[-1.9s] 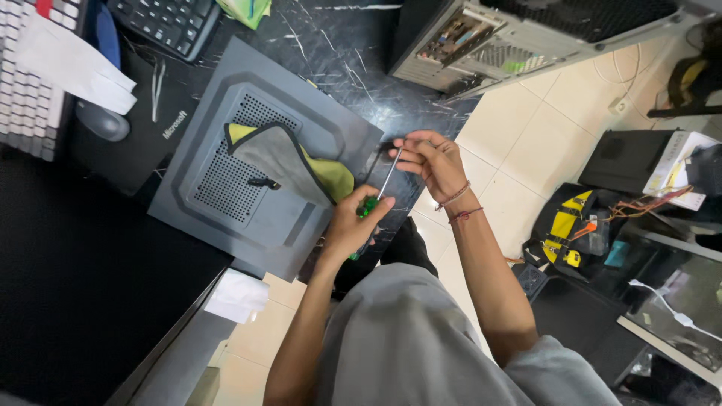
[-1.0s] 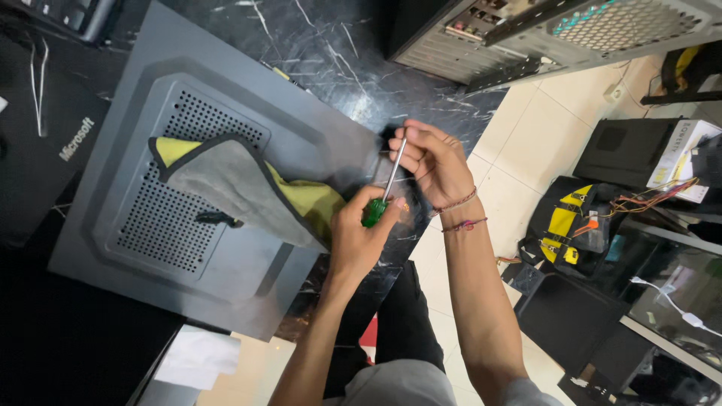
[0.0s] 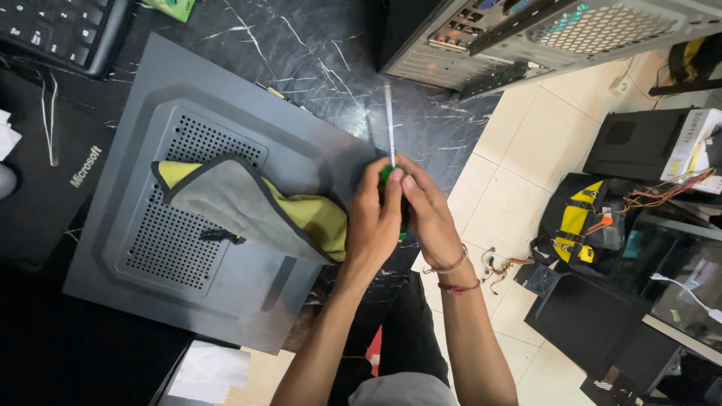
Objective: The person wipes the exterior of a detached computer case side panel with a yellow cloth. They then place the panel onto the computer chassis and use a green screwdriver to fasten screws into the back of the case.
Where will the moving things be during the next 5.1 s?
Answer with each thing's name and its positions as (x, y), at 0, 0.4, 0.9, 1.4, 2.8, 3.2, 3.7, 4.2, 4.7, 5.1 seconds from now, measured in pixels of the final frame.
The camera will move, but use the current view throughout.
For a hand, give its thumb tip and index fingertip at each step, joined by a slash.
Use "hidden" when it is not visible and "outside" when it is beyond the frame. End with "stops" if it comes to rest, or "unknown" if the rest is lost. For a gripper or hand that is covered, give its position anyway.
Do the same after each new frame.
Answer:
green-handled screwdriver: (393, 171) (403, 180) (399, 166) (393, 159) (375, 155) stops
left hand: (397, 179)/(395, 164) (371, 112)/(360, 77) (421, 83)/(384, 46) (418, 80)/(382, 43) (372, 89)/(384, 49) (369, 87)/(385, 47) (370, 87)/(385, 49) (368, 86)/(384, 47) (373, 92)/(372, 75) (386, 123)/(382, 112)
right hand: (407, 183)/(398, 161) (402, 196)/(399, 167) (397, 181)/(395, 158) (391, 172)/(388, 149) (375, 156)/(365, 171) (389, 156)/(357, 156) (392, 157)/(365, 162) (391, 157)/(362, 160) (397, 156)/(363, 164) (359, 176)/(376, 173)

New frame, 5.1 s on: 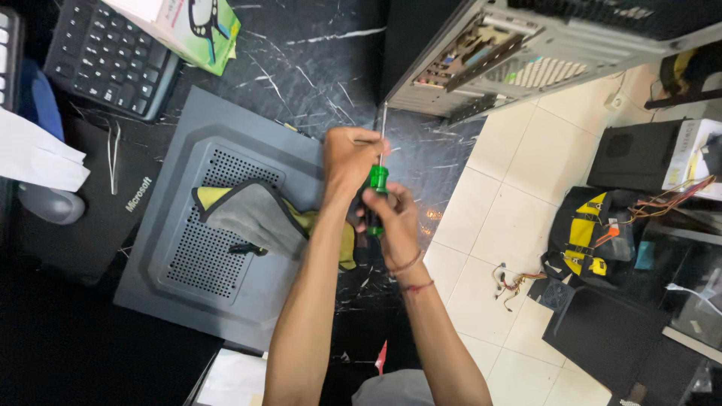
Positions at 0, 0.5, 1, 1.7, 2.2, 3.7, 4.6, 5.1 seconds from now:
left hand: (388, 150)/(384, 141) (402, 178)/(390, 157) (395, 175)/(384, 163) (399, 176)/(368, 167) (401, 181)/(376, 165) (400, 179)/(366, 167) (384, 188)/(356, 171) (389, 186)/(384, 171)
right hand: (366, 196)/(381, 193) (390, 191)/(362, 206) (385, 198)/(373, 222) (381, 209)/(367, 224) (392, 203)/(377, 211) (382, 215)/(381, 211) (393, 211)/(379, 218) (391, 213)/(382, 209)

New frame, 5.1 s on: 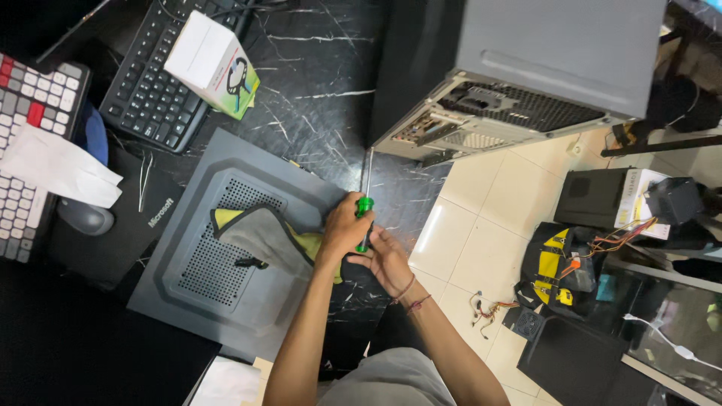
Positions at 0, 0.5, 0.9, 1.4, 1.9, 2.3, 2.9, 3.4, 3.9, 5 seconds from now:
green-handled screwdriver: (364, 204) (396, 210) (398, 205) (400, 203) (420, 216) (417, 217) (421, 221) (422, 221) (416, 219) (415, 220)
left hand: (372, 217)/(368, 204) (408, 218)/(411, 212) (412, 206)/(415, 205) (419, 204)/(422, 201) (443, 229)/(434, 219) (424, 240)/(446, 213) (420, 240)/(423, 208) (418, 253)/(423, 215) (422, 237)/(419, 213) (434, 250)/(393, 220)
right hand: (373, 240)/(366, 237) (393, 286)/(400, 259) (395, 279)/(402, 252) (402, 276)/(399, 247) (447, 269)/(395, 266) (439, 275)/(374, 284) (450, 282)/(376, 274) (452, 282)/(383, 294) (434, 272)/(388, 281) (406, 282)/(388, 301)

